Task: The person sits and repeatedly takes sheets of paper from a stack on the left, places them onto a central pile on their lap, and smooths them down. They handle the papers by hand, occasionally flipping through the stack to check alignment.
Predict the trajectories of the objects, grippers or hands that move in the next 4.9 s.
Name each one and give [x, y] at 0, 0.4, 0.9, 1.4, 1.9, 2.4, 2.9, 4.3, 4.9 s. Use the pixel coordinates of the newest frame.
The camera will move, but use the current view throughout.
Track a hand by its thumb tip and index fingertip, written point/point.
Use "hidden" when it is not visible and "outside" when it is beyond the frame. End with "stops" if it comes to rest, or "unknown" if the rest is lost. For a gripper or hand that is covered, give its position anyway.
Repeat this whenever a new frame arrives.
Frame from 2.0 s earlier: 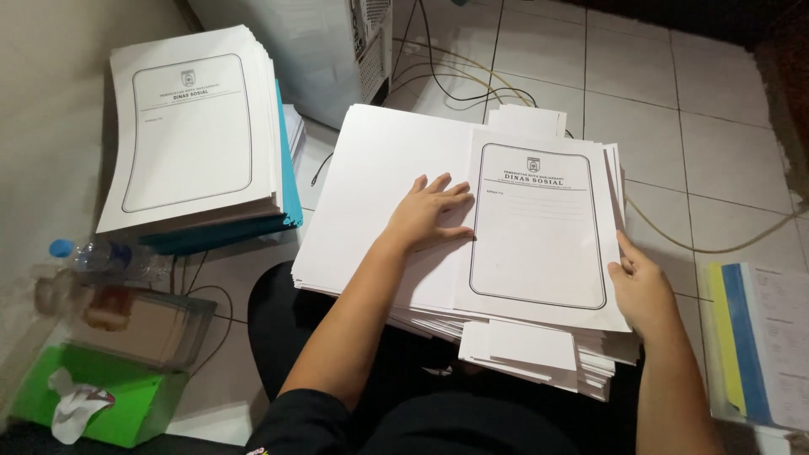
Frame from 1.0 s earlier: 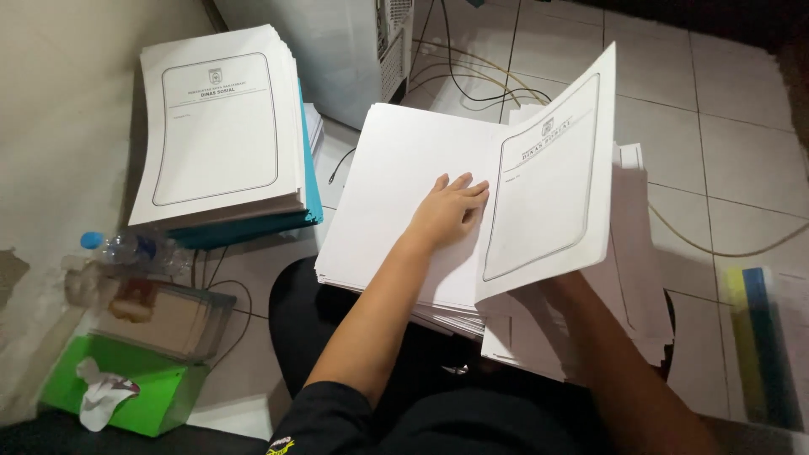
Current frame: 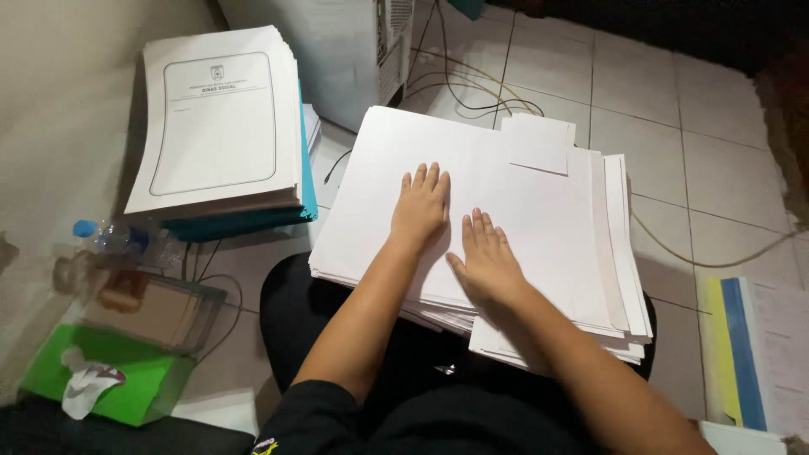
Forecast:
left hand: [443, 195]/[447, 173] [441, 196]/[445, 174] [454, 199]/[440, 169] [474, 200]/[436, 172] stops
right hand: [449, 247]/[468, 217] [451, 161]/[470, 140] [482, 213]/[494, 191] [581, 271]/[589, 249] [597, 310]/[596, 265] [629, 316]/[613, 279] [567, 178]/[592, 164] [541, 289]/[549, 306] [544, 283]/[550, 296]

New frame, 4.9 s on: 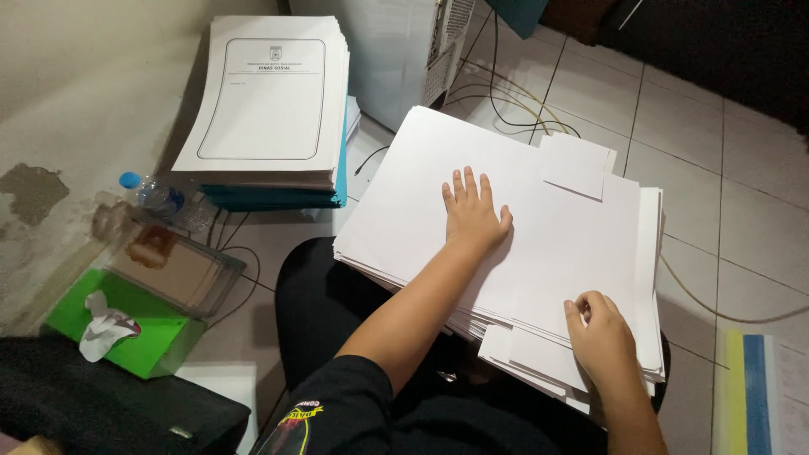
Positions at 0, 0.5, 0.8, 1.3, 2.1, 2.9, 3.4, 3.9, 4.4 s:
left hand: [505, 208]/[482, 176] [503, 209]/[482, 178] [503, 209]/[481, 179] [503, 209]/[482, 180] [506, 209]/[484, 179] [506, 206]/[484, 177] [565, 310]/[548, 257] [545, 213]/[521, 177] [535, 203]/[519, 174]
right hand: [571, 304]/[575, 318] [574, 296]/[574, 309] [573, 293]/[569, 316] [514, 340]/[531, 339] [533, 208]/[560, 194] [554, 184]/[584, 178] [593, 228]/[632, 228] stops

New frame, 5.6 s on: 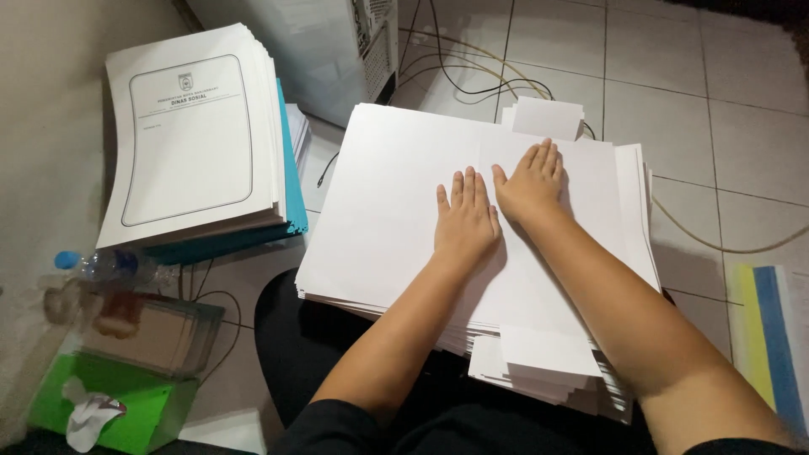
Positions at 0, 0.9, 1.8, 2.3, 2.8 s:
white Dinas Sosial paper folder: [188, 138] [189, 140] [441, 198] [562, 247] [566, 251]
left hand: [488, 207]/[478, 179] [306, 192]/[277, 170] [528, 289]/[538, 285] [478, 237]/[478, 224] [486, 257]/[486, 221]
right hand: [494, 166]/[537, 151] [447, 232]/[463, 197] [527, 240]/[500, 213] [626, 299]/[644, 258] [637, 301]/[653, 258]

